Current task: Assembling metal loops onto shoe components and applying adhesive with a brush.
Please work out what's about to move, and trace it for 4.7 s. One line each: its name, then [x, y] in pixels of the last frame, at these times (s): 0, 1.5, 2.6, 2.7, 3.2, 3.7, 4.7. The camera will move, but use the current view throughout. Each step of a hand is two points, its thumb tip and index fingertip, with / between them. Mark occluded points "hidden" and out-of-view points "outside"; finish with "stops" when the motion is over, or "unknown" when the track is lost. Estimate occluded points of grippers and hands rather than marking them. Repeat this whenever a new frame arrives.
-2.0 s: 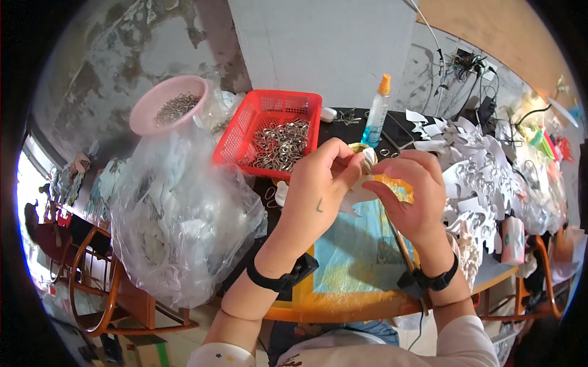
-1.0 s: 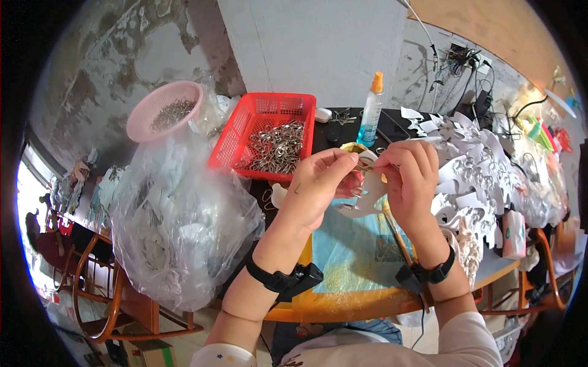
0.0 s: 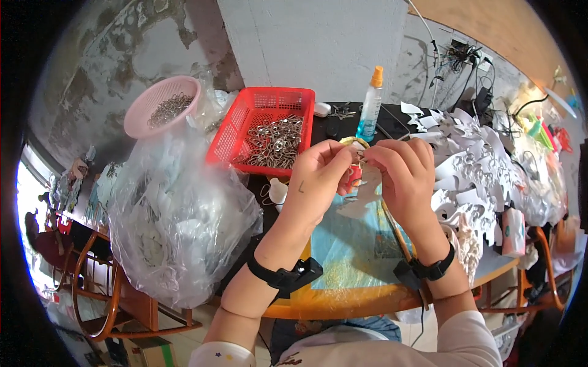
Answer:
white shoe piece with metal loops: [369, 181] [362, 180] [356, 171] [361, 161] [373, 169] [375, 176] [372, 198]
left hand: [353, 149]/[357, 158] [352, 148]/[350, 158] [340, 134]/[341, 135] [352, 147]/[348, 137] [361, 163]/[349, 138] [365, 169]/[356, 144] [368, 169]/[372, 152]
right hand: [375, 166]/[372, 153] [378, 179]/[372, 171] [377, 174]/[357, 160] [381, 172]/[361, 156] [375, 174]/[383, 154] [400, 147]/[402, 138] [373, 163]/[388, 155]

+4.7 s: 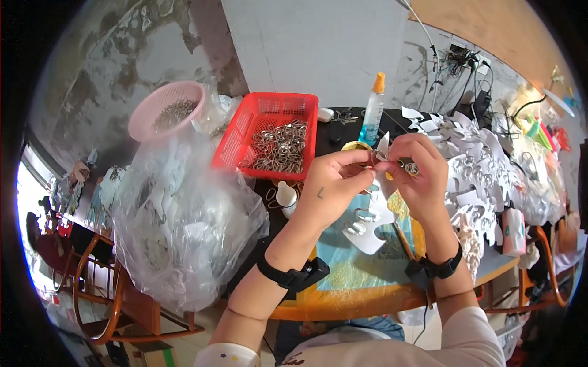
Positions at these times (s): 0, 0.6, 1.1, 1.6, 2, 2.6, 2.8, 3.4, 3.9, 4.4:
white shoe piece with metal loops: [377, 200] [371, 183] [375, 187] [382, 181] [380, 183] [381, 184] [389, 186] [400, 182] [396, 179] [378, 172]
left hand: [373, 172]/[376, 156] [368, 158]/[366, 161] [367, 153]/[369, 157] [370, 167]/[373, 153] [366, 168]/[358, 135] [384, 174]/[362, 132] [383, 171]/[363, 132] [385, 171]/[376, 153] [375, 168]/[375, 170] [372, 157]/[368, 156]
right hand: [378, 166]/[392, 159] [373, 176]/[382, 172] [374, 172]/[389, 170] [381, 159]/[392, 158] [375, 164]/[386, 161] [383, 162]/[397, 130] [385, 158]/[395, 134] [401, 166]/[397, 141] [385, 176]/[390, 179] [416, 152]/[418, 153]

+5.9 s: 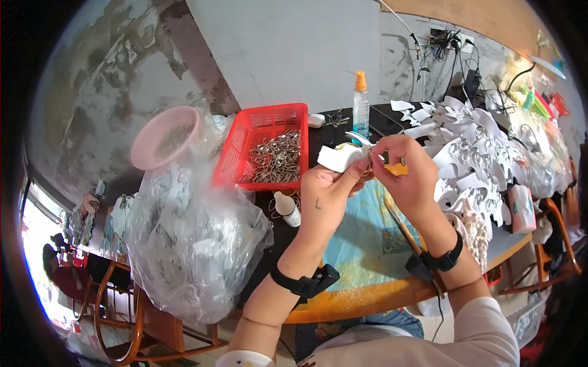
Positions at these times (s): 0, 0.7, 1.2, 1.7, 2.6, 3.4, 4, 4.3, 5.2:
white shoe piece with metal loops: [358, 159] [371, 165] [369, 177] [365, 176] [380, 175] [368, 184] [365, 200] [363, 198] [366, 214]
left hand: [363, 160]/[367, 159] [363, 165]/[364, 163] [355, 165]/[362, 165] [364, 166]/[361, 158] [374, 175]/[370, 171] [356, 161]/[362, 163] [365, 167]/[371, 170] [362, 168]/[368, 167] [376, 188]/[374, 189]
right hand: [374, 158]/[392, 154] [377, 160]/[373, 146] [369, 189]/[373, 191] [373, 170]/[372, 175] [385, 145]/[376, 151] [389, 174]/[380, 159] [390, 167]/[389, 159] [390, 178]/[384, 168] [382, 170]/[387, 176]

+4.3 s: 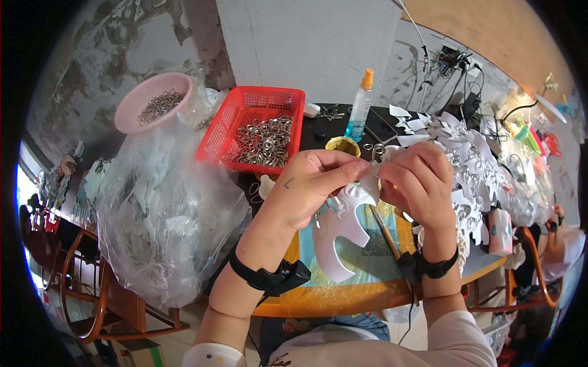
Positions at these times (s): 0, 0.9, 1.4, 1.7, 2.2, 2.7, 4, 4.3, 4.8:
white shoe piece with metal loops: [356, 195] [358, 212] [375, 216] [375, 206] [381, 198] [372, 201] [357, 191] [357, 194] [335, 159]
left hand: [362, 164]/[366, 165] [374, 187]/[369, 188] [378, 204]/[377, 195] [381, 197]/[376, 187] [381, 205]/[365, 198] [381, 177]/[366, 187] [356, 161]/[361, 172] [361, 166]/[361, 176] [332, 137]/[335, 151]
right hand: [387, 179]/[385, 168] [383, 169]/[385, 177] [381, 166]/[375, 191] [389, 155]/[380, 180] [374, 180]/[380, 189] [379, 154]/[375, 177] [396, 184]/[396, 173] [391, 185]/[390, 172] [388, 181]/[391, 170]

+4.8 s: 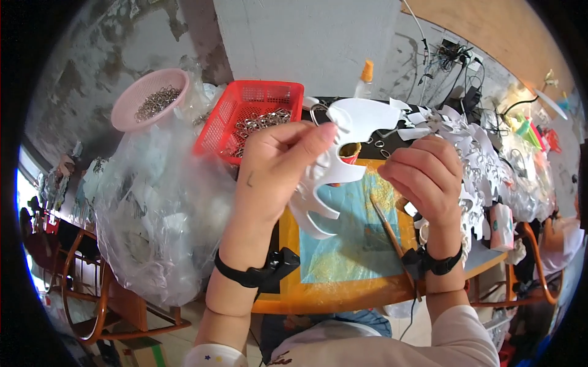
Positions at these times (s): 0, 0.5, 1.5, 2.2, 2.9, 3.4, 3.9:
white shoe piece with metal loops: [334, 151] [381, 183] [366, 177] [367, 167] [379, 177] [375, 185] [374, 181]
left hand: [332, 129]/[334, 143] [385, 179]/[371, 180] [365, 155]/[359, 158] [370, 167]/[357, 159] [367, 168]/[360, 179] [376, 180]/[361, 185] [374, 193]/[365, 184]
right hand: [389, 175]/[392, 163] [406, 158]/[375, 167] [359, 178]/[364, 183] [365, 153]/[365, 154] [374, 147]/[369, 156] [369, 146]/[370, 161] [372, 138]/[369, 152]

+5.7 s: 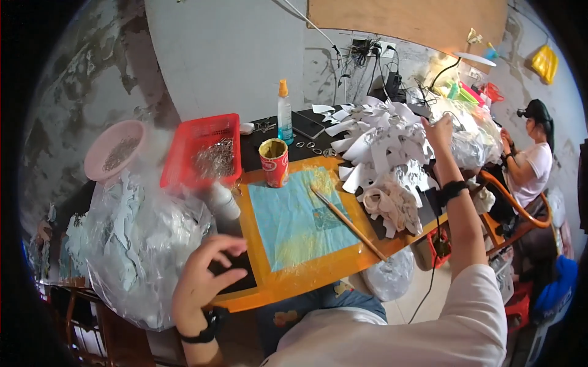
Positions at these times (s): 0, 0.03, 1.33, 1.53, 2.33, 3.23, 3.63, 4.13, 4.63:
white notched shoe piece without loops: hidden hidden [120, 230] [112, 223] [263, 235] stops
left hand: [248, 272]/[243, 242] [239, 277]/[235, 251] [104, 254]/[108, 262] [111, 241]/[113, 253] [282, 241]/[279, 227] [267, 244]/[264, 240] [271, 249]/[265, 243] [272, 251]/[269, 246] [269, 255]/[263, 249]
right hand: [413, 117]/[432, 112] [414, 117]/[434, 110] [390, 131]/[380, 113] [362, 158]/[348, 140] [333, 203]/[294, 222] [312, 240]/[277, 242] [319, 225]/[285, 246] [315, 238]/[283, 247] [321, 229]/[289, 251]

